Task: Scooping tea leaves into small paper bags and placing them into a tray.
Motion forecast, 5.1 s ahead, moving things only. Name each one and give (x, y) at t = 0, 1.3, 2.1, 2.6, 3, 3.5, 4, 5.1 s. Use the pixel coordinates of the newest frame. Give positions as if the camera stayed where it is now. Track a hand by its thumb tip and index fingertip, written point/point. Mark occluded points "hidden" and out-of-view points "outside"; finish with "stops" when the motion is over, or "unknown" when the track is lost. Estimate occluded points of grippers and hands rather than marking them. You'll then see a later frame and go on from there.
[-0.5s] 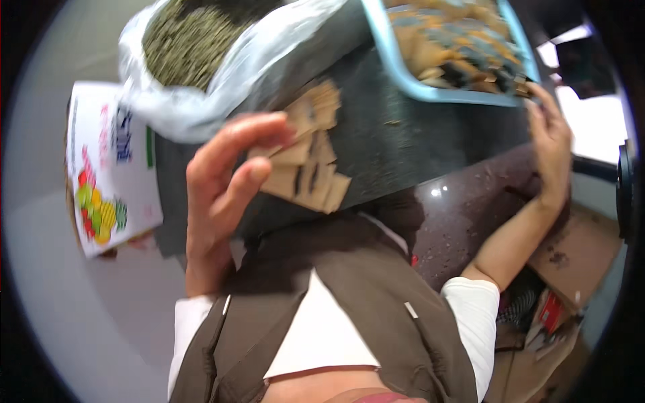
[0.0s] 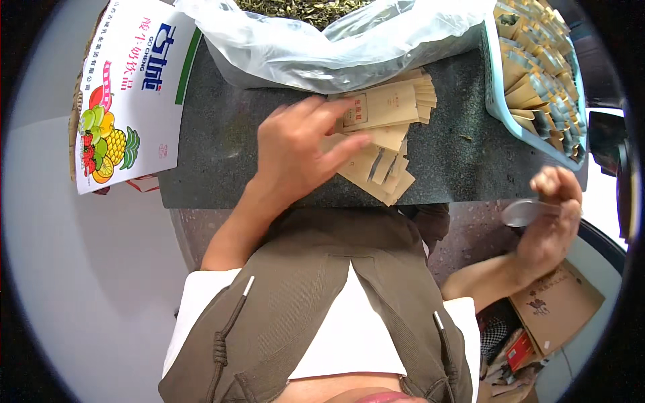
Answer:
clear plastic spoon: (526, 212) (391, 69) outside outside outside outside outside outside
small brown paper bag: (377, 107) (326, 73) outside outside outside outside outside outside
left hand: (364, 140)/(347, 111) (341, 121)/(304, 36) outside outside outside outside outside outside
right hand: (573, 207)/(560, 167) (447, 84)/(422, 66) outside outside outside outside outside unknown

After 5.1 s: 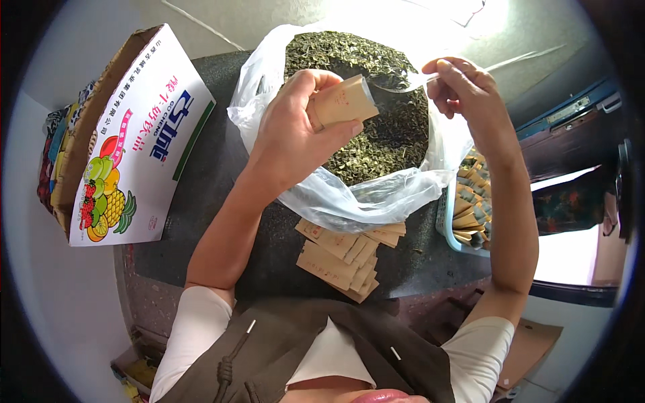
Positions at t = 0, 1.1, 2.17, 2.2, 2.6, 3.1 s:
clear plastic spoon: (405, 83) hidden hidden hidden hidden (439, 289)
small brown paper bag: (342, 105) (428, 153) (497, 247) (493, 244) hidden hidden
left hand: (356, 126)/(336, 91) (412, 152)/(433, 154) (369, 279)/(377, 255) (365, 278)/(372, 255) (321, 246)/(331, 235) (301, 240)/(306, 233)
right hand: (440, 62)/(425, 72) (499, 182)/(492, 159) (505, 264)/(508, 257) (500, 261)/(503, 253) (501, 262)/(509, 247) (482, 276)/(462, 245)

